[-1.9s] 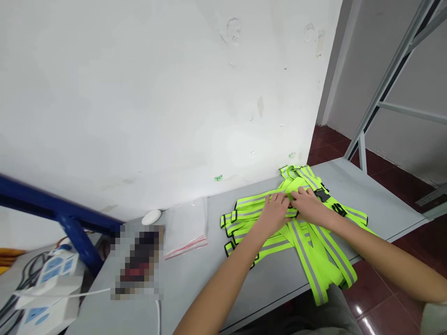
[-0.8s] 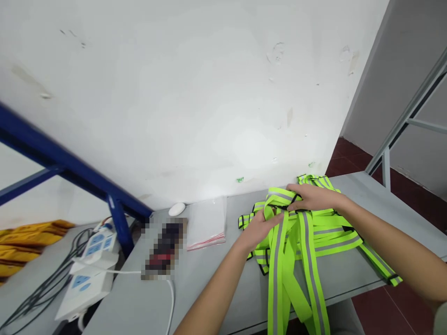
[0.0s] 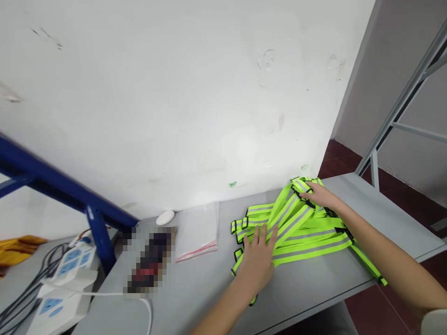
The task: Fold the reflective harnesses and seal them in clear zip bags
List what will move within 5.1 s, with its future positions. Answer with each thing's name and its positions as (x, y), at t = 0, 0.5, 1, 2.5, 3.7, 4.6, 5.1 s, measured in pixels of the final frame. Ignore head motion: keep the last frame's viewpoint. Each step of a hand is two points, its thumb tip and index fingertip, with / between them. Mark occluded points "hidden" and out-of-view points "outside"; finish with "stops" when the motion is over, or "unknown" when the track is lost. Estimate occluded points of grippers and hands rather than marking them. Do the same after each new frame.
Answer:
neon yellow reflective harness: (285, 216) (299, 236) (304, 239) (289, 229) (302, 237) (300, 257) (308, 259)
left hand: (269, 265)/(279, 229) (303, 234)/(295, 202) (324, 219)/(318, 200) (270, 231)/(265, 217) (241, 272)/(258, 259) (239, 287)/(254, 267) (271, 302)/(274, 284)
right hand: (300, 194)/(303, 183) (317, 210)/(319, 196) (323, 216)/(322, 193) (314, 205)/(320, 199) (328, 219)/(332, 210) (336, 233)/(335, 217) (337, 225)/(344, 214)

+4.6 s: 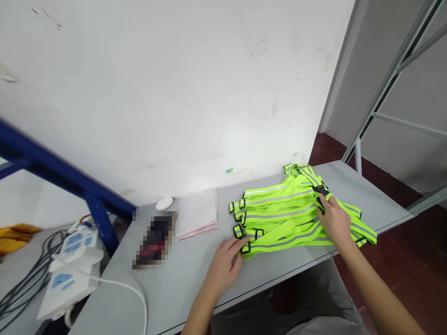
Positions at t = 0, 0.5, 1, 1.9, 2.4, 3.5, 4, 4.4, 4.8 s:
neon yellow reflective harness: (290, 228) (297, 229) (297, 218) (295, 210) (289, 211) (290, 210) (290, 198) (293, 200) (282, 197)
left hand: (237, 254)/(250, 238) (265, 264)/(268, 251) (310, 204)/(296, 183) (302, 177)/(301, 181) (290, 175)/(294, 180) (300, 201)/(302, 191) (290, 209)/(294, 202) (283, 227)/(295, 228) (267, 239)/(268, 235)
right hand: (320, 207)/(320, 196) (321, 201)/(328, 192) (318, 196)/(319, 189) (310, 189)/(312, 187) (308, 189)/(318, 178) (302, 177)/(304, 172) (300, 160)/(301, 160) (296, 152)/(300, 149) (299, 162)/(302, 157)

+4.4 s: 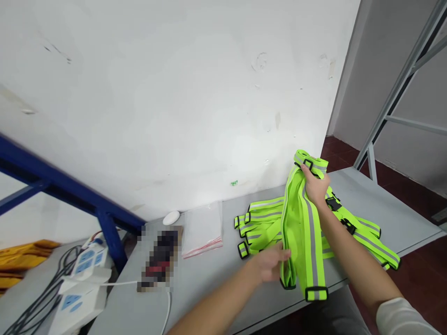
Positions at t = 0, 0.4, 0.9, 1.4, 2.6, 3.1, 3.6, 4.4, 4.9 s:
neon yellow reflective harness: (302, 219) (290, 214) (273, 225) (275, 226) (272, 232) (273, 233) (273, 239) stops
left hand: (293, 252)/(306, 250) (275, 263)/(277, 256) (242, 255)/(247, 232) (285, 209)/(286, 207) (279, 210)/(281, 204) (279, 208)/(281, 210) unknown
right hand: (304, 164)/(308, 160) (307, 175)/(311, 168) (290, 196)/(294, 188) (283, 197)/(286, 186) (282, 200)/(278, 195) (281, 200)/(277, 192) (282, 205)/(280, 203) (278, 197)/(279, 200) (275, 200)/(276, 190)

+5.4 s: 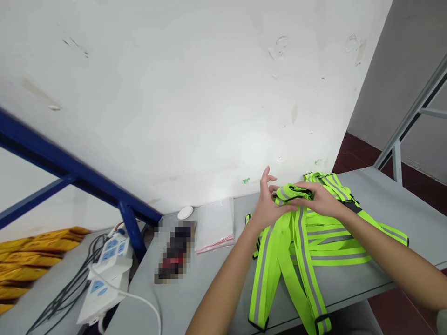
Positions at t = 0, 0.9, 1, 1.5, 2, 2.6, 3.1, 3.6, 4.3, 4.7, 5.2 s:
neon yellow reflective harness: (288, 240) (291, 241) (292, 243) (282, 242) (281, 236) (279, 240) (273, 238) (272, 236) (265, 238) (271, 238) (262, 239)
left hand: (292, 205)/(273, 172) (283, 198)/(287, 196) (283, 198)/(287, 197) (287, 211)/(285, 199) (291, 219)/(290, 213) (288, 229)/(289, 218) (275, 211)/(280, 205) (278, 217)/(280, 211) (265, 232)/(269, 224) (272, 235)/(270, 226) (248, 219)/(262, 213)
right hand: (292, 201)/(285, 191) (290, 205)/(271, 194) (290, 211)/(271, 197) (275, 207)/(268, 203) (273, 202)/(269, 192) (284, 199)/(264, 195) (279, 218)/(260, 203) (269, 215)/(260, 208) (267, 225)/(254, 214) (271, 227)/(268, 218) (265, 254)/(257, 231)

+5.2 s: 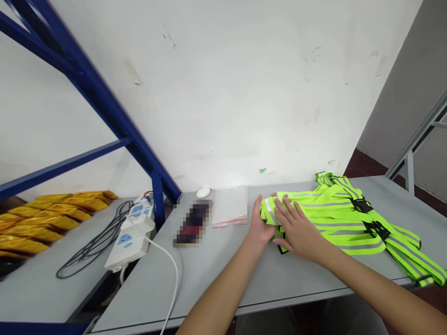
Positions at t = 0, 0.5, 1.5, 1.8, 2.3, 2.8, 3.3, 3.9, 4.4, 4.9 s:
neon yellow reflective harness: (277, 216) (281, 209) (284, 207) (285, 206) (290, 215) (288, 228) (290, 232) (289, 220) (294, 218) (293, 223)
clear zip bag with red seal: (230, 207) (230, 207) (230, 207) (230, 207) (230, 207) (239, 203) (284, 201) (273, 184) (281, 181) (279, 186)
left hand: (265, 196)/(277, 194) (273, 206)/(271, 186) (283, 204)/(279, 194) (285, 207)/(283, 194) (263, 220)/(258, 193) (238, 206)/(243, 203) (279, 214)/(282, 211) (279, 212)/(287, 205) (268, 205)/(270, 195) (278, 202)/(291, 204)
right hand: (278, 230)/(273, 208) (292, 198)/(289, 187) (296, 201)/(287, 195) (287, 206)/(283, 206) (287, 214)/(287, 206) (289, 231)/(279, 216) (295, 233)/(285, 230) (299, 220)/(289, 217) (301, 222)/(291, 209) (295, 225)/(288, 211)

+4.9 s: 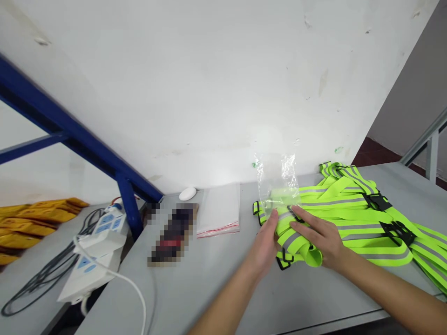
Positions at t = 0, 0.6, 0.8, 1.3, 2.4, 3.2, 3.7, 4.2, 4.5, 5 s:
neon yellow reflective harness: (297, 238) (303, 232) (299, 226) (294, 229) (289, 238) (287, 236) (286, 236) (280, 230) (277, 226) (276, 227)
clear zip bag with red seal: (277, 186) (281, 196) (275, 205) (272, 211) (270, 232) (284, 237) (284, 239) (277, 232) (275, 228) (279, 228)
left hand: (277, 209)/(294, 209) (282, 227)/(284, 234) (286, 229)/(288, 239) (283, 230)/(283, 244) (287, 231)/(296, 221) (295, 241)/(303, 239) (304, 257)/(311, 227) (290, 244)/(299, 226) (280, 237)/(291, 231) (291, 233)/(294, 222)
right hand: (301, 240)/(290, 224) (303, 233)/(297, 215) (302, 229)/(294, 214) (304, 231)/(291, 219) (292, 246)/(293, 237) (302, 228)/(304, 225) (310, 225)/(311, 234) (303, 233)/(308, 243) (301, 241)/(303, 252) (314, 210)/(315, 215)

